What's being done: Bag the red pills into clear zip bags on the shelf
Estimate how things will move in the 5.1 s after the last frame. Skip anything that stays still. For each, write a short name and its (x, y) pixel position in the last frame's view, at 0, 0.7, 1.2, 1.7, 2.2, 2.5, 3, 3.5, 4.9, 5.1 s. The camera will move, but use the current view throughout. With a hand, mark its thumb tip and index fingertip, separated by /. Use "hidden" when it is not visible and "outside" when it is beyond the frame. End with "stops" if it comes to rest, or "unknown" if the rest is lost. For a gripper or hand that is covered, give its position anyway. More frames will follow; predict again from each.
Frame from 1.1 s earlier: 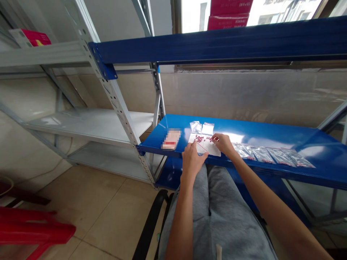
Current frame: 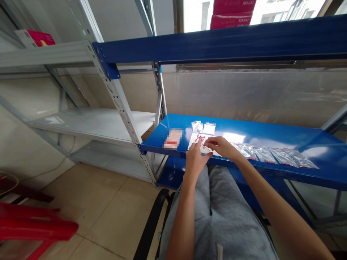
right hand: (206, 143)/(206, 147) (215, 139)/(213, 139) (211, 140)/(211, 142) (216, 137)/(214, 139) (215, 138)/(214, 139) (210, 137)/(211, 140) (207, 140)/(207, 142) (215, 137)/(214, 137) (211, 140)/(210, 141) (214, 138)/(213, 138)

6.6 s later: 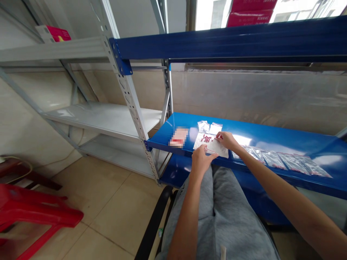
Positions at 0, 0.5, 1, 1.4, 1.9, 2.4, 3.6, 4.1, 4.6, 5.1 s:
clear zip bag: (209, 152) (209, 152) (209, 150) (212, 148) (213, 150) (215, 150) (224, 153) (225, 152) (224, 155) (221, 154)
left hand: (218, 154)/(209, 146) (217, 154)/(208, 145) (217, 153)/(208, 144) (221, 152)/(213, 141) (221, 153)/(214, 138) (214, 143)/(210, 139) (217, 144)/(216, 145) (219, 143)/(217, 144) (221, 146)/(220, 146) (221, 146)/(220, 147)
right hand: (218, 138)/(216, 138) (219, 137)/(217, 139) (219, 135)/(218, 137) (212, 144)/(217, 152) (219, 149)/(218, 153) (221, 145)/(221, 143) (229, 145)/(229, 149) (228, 144)/(229, 148) (225, 148)/(224, 150) (226, 146)/(224, 152)

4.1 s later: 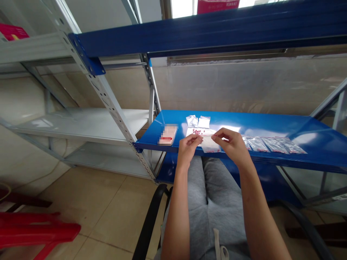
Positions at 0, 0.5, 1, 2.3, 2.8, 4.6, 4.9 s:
clear zip bag: (210, 144) (209, 148) (207, 147) (215, 141) (228, 120) (223, 129) (223, 129)
left hand: (204, 137)/(203, 138) (206, 140)/(206, 139) (206, 139)/(206, 140) (210, 142)/(210, 142) (221, 127)/(220, 123) (203, 117)/(202, 115) (204, 121)/(202, 118)
right hand: (212, 137)/(214, 141) (210, 141)/(209, 143) (210, 139)/(210, 145) (219, 138)/(219, 137) (229, 128)/(229, 125) (210, 120)/(210, 116) (207, 124)/(210, 117)

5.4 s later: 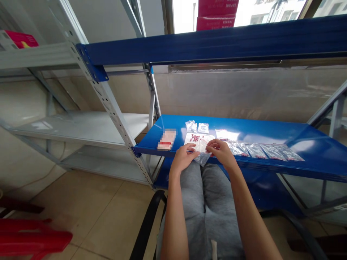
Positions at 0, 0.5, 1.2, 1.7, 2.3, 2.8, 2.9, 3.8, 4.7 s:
clear zip bag: (202, 154) (198, 151) (193, 151) stops
left hand: (200, 153)/(197, 146) (205, 154)/(199, 142) (202, 152)/(194, 144) (199, 153)/(191, 144) (201, 151)/(193, 140) (200, 152)/(193, 141) stops
right hand: (205, 147)/(208, 147) (197, 147)/(203, 152) (206, 135)/(204, 136) (206, 135)/(203, 136) (196, 143)/(195, 146) (202, 139)/(201, 139) (203, 139)/(201, 140) (202, 134)/(200, 134) (195, 143)/(194, 146)

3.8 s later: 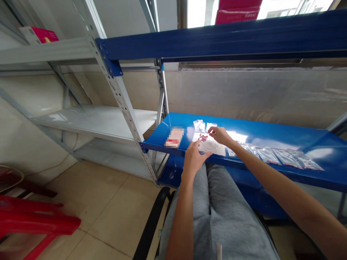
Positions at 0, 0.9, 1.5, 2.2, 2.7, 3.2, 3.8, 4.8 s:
right hand: (211, 133)/(208, 134) (204, 142)/(203, 145) (206, 139)/(205, 140) (204, 141)/(201, 143) (207, 138)/(206, 138) (204, 142)/(204, 144) (208, 136)/(206, 136) (203, 146)/(203, 150)

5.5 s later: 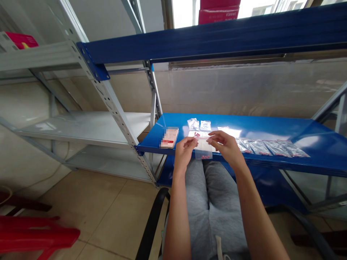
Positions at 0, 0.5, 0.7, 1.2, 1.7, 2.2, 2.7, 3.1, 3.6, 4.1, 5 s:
clear zip bag: (203, 149) (204, 148) (205, 147) (202, 147) (202, 150) (206, 153) (205, 151) (203, 152) (215, 145) (240, 123) (238, 130)
left hand: (198, 139)/(198, 140) (198, 139)/(197, 141) (198, 139)/(198, 141) (198, 139)/(198, 141) (201, 142)/(201, 142) (204, 144)/(203, 144) (204, 143)/(204, 144) (205, 143)/(202, 143) (211, 145)/(209, 143) (233, 127)/(231, 124) (206, 127)/(208, 124)
right hand: (208, 140)/(208, 137) (209, 139)/(209, 142) (209, 138)/(210, 142) (205, 140)/(204, 142) (203, 143)/(203, 143) (204, 143)/(205, 146) (208, 143)/(207, 148) (206, 146)/(203, 142) (216, 142)/(215, 140) (240, 128)/(242, 127) (229, 124)/(228, 124)

